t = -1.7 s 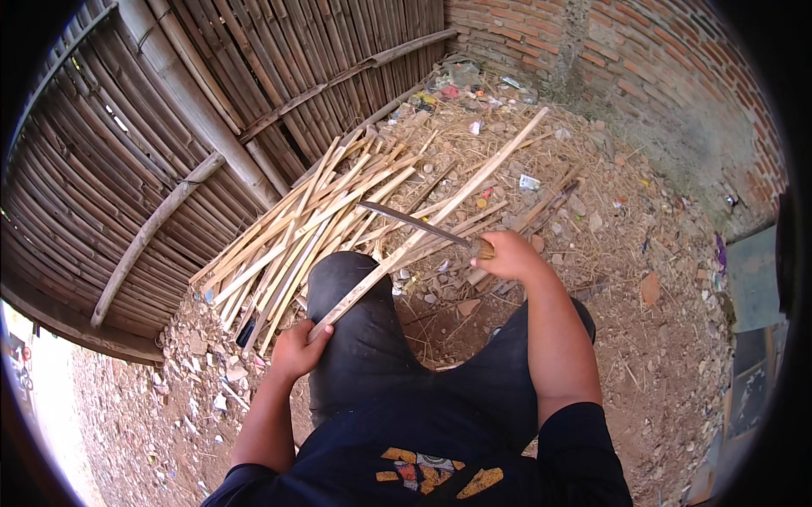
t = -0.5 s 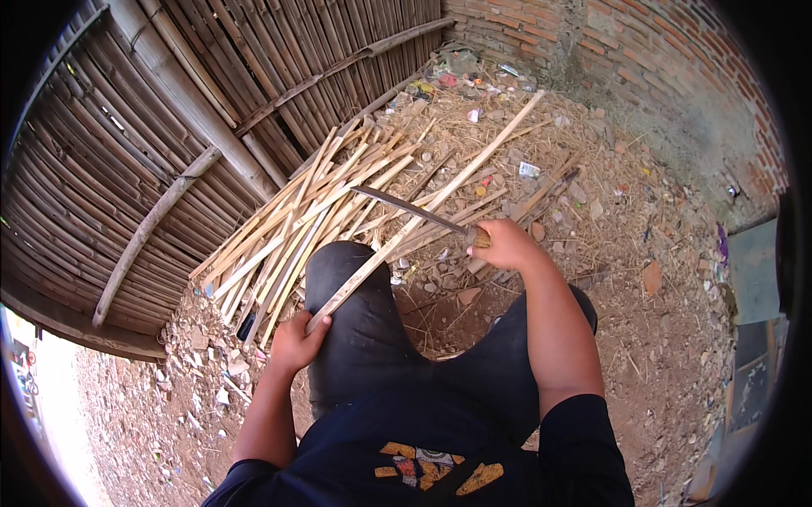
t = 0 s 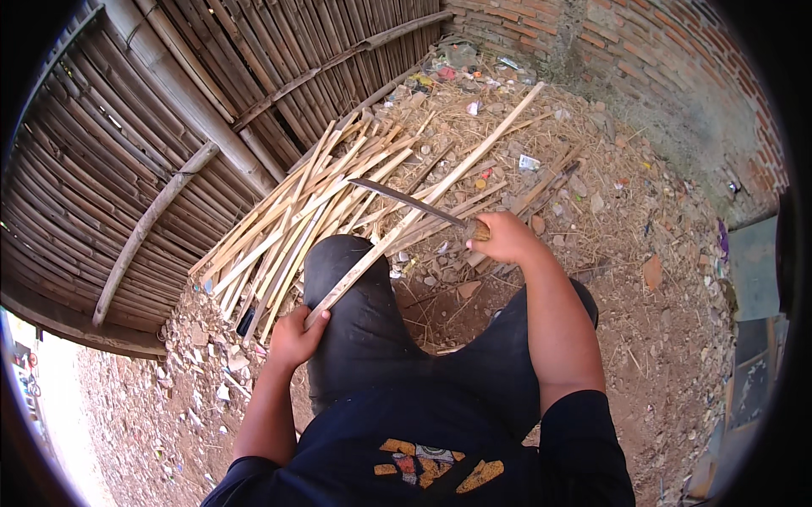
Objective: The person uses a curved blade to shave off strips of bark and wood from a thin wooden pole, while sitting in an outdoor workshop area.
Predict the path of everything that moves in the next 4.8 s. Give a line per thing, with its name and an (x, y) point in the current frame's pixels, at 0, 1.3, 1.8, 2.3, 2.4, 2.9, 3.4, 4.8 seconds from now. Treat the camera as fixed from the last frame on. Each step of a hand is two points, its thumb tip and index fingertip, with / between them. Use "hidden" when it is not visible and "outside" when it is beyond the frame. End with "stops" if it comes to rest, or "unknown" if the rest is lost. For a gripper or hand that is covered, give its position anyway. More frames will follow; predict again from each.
machete with wooden handle: (425, 207) (422, 206) (421, 225) (416, 229) (417, 226) (409, 229) (409, 231) (394, 217)
long pale wooden strip: (426, 202) (423, 203) (431, 201) (440, 204) (442, 202) (445, 203) (441, 204) (449, 248)
right hand: (470, 248)/(473, 228) (470, 246)/(473, 227) (476, 250)/(480, 231) (470, 252)/(478, 238) (472, 248)/(481, 232) (462, 253)/(476, 241) (460, 256)/(472, 243) (433, 261)/(439, 244)

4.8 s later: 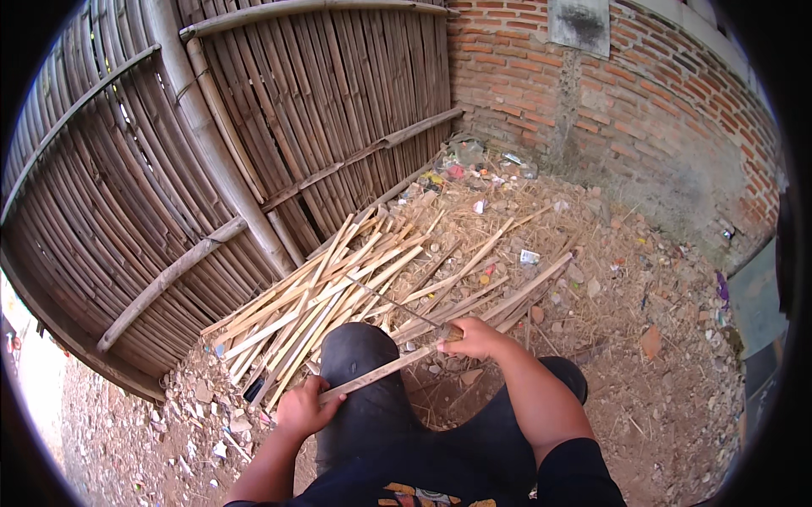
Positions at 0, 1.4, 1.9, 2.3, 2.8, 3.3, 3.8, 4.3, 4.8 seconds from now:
machete with wooden handle: (406, 309) (386, 344) (398, 324) (397, 314) (429, 260) (428, 263) (411, 277) (406, 328) (401, 329)
long pale wooden strip: (453, 338) (488, 336) (488, 336) (488, 336) (466, 343) (451, 336) (418, 310) (472, 316) (414, 296)
left hand: (342, 396)/(322, 388) (590, 497)/(577, 485) (586, 489)/(581, 471) (605, 471)/(600, 459) (395, 438)/(373, 417) (366, 420)/(349, 419) (328, 436)/(317, 431) (336, 427)/(330, 419) (323, 421)/(321, 420)
right hand: (439, 348)/(444, 334) (430, 373)/(433, 353) (438, 357)/(443, 333) (438, 350)/(442, 326) (464, 306)/(474, 292) (470, 300)/(477, 282) (457, 312)/(465, 297) (463, 347)/(462, 330) (463, 342)/(460, 323)

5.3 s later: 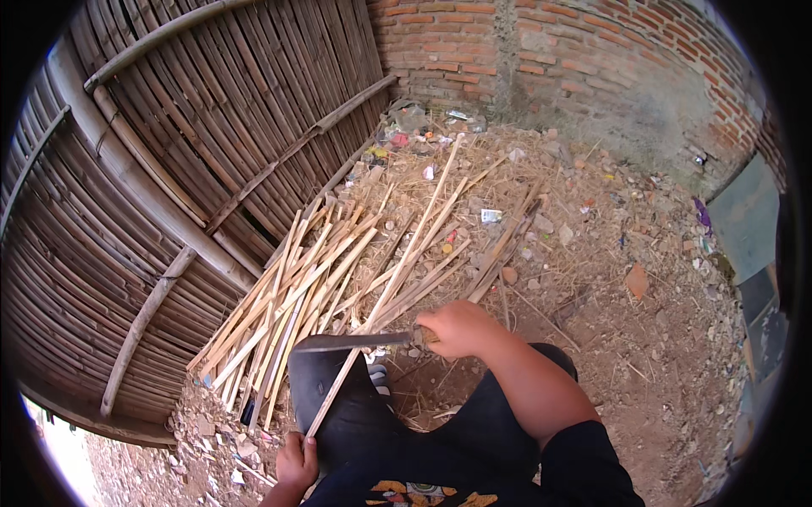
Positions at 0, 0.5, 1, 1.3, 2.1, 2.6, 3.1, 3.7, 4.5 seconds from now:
machete with wooden handle: (368, 340) (386, 294) (381, 310) (373, 328) (372, 341) (412, 269) (382, 349) (371, 369) (382, 329)
long pale wooden strip: (390, 288) (409, 293) (420, 285) (422, 288) (422, 295) (425, 290) (424, 288) (426, 300) (425, 290)
left hand: (313, 443)/(304, 444) (321, 439)/(309, 445) (327, 436)/(316, 441) stops
right hand: (434, 344)/(426, 328) (444, 316)/(441, 302) (437, 327)/(437, 314) (441, 336)/(437, 322) (440, 344)/(435, 332) (457, 306)/(466, 293) (432, 347)/(433, 336) (430, 358)/(427, 344) (438, 342)/(437, 328)

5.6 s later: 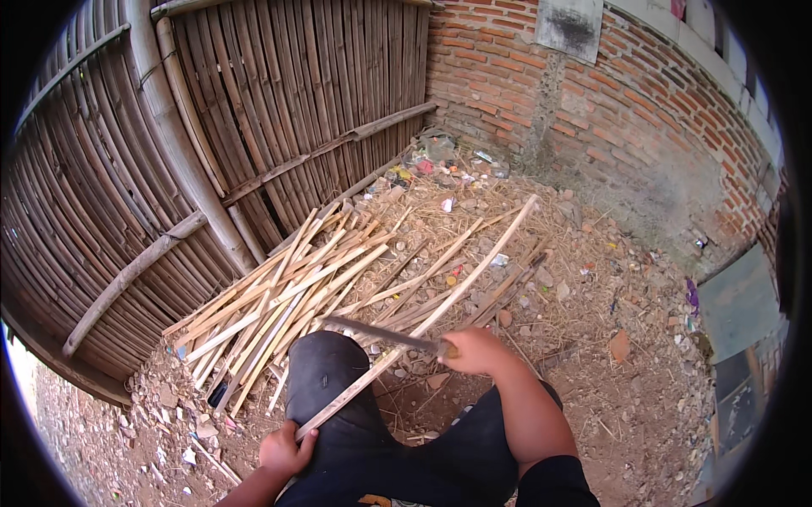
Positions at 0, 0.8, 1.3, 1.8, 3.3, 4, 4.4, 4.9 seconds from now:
machete with wooden handle: (393, 336) (378, 362) (422, 300) (440, 286) (444, 295) (446, 289) (391, 348) (401, 331)
long pale wooden strip: (429, 322) (426, 328) (429, 322) (430, 325) (433, 333) stops
right hand: (440, 363)/(446, 351) (432, 374)/(436, 359) (461, 343)/(469, 334) (468, 335)/(478, 327) (476, 338)/(481, 322) (475, 335)/(482, 321) (445, 366)/(444, 349) (447, 360)/(446, 341)

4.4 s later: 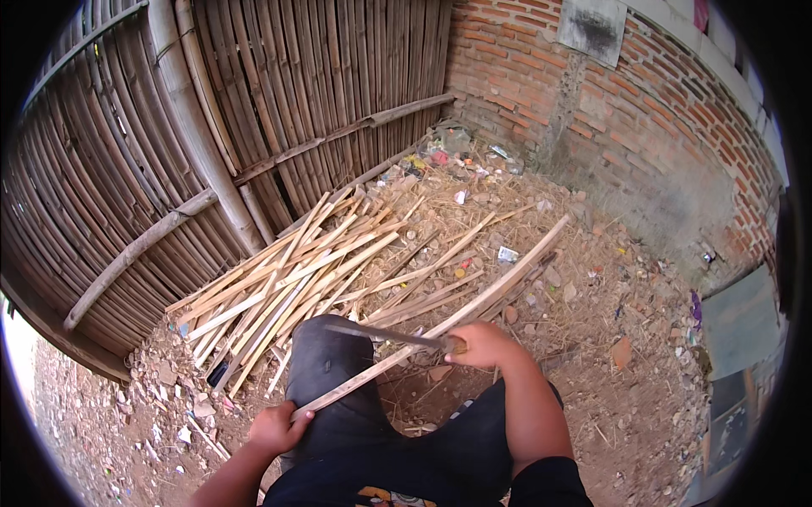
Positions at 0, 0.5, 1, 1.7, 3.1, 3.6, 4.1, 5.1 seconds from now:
machete with wooden handle: (397, 336) (408, 319) (466, 278) (477, 271) (434, 305) (402, 330) (432, 305) (414, 324)
right hand: (450, 358)/(450, 340) (453, 352)/(453, 332) (487, 323)/(494, 313) (491, 320)/(501, 310) (470, 343)/(472, 323) (453, 354)/(453, 334) (470, 340)/(475, 324) (462, 352)/(460, 331)

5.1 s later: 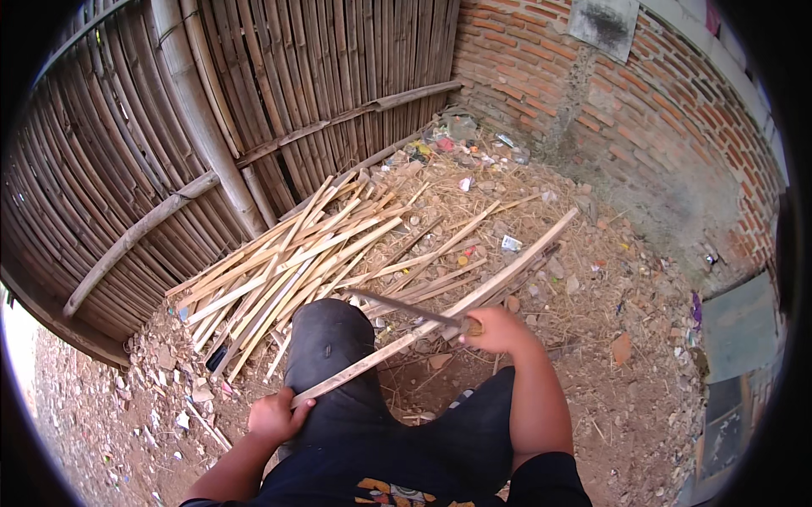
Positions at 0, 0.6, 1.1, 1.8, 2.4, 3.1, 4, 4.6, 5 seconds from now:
machete with wooden handle: (416, 311) (402, 326) (412, 313) (412, 316) (427, 302) (440, 298) (415, 316) (412, 317) (434, 301)
right hand: (464, 341)/(463, 319) (454, 350)/(451, 326) (461, 345)/(458, 321) (459, 347)/(458, 326) (470, 339)/(471, 316) (476, 335)/(481, 315) (464, 344)/(463, 322) (463, 344)/(461, 322) (475, 338)/(478, 321)

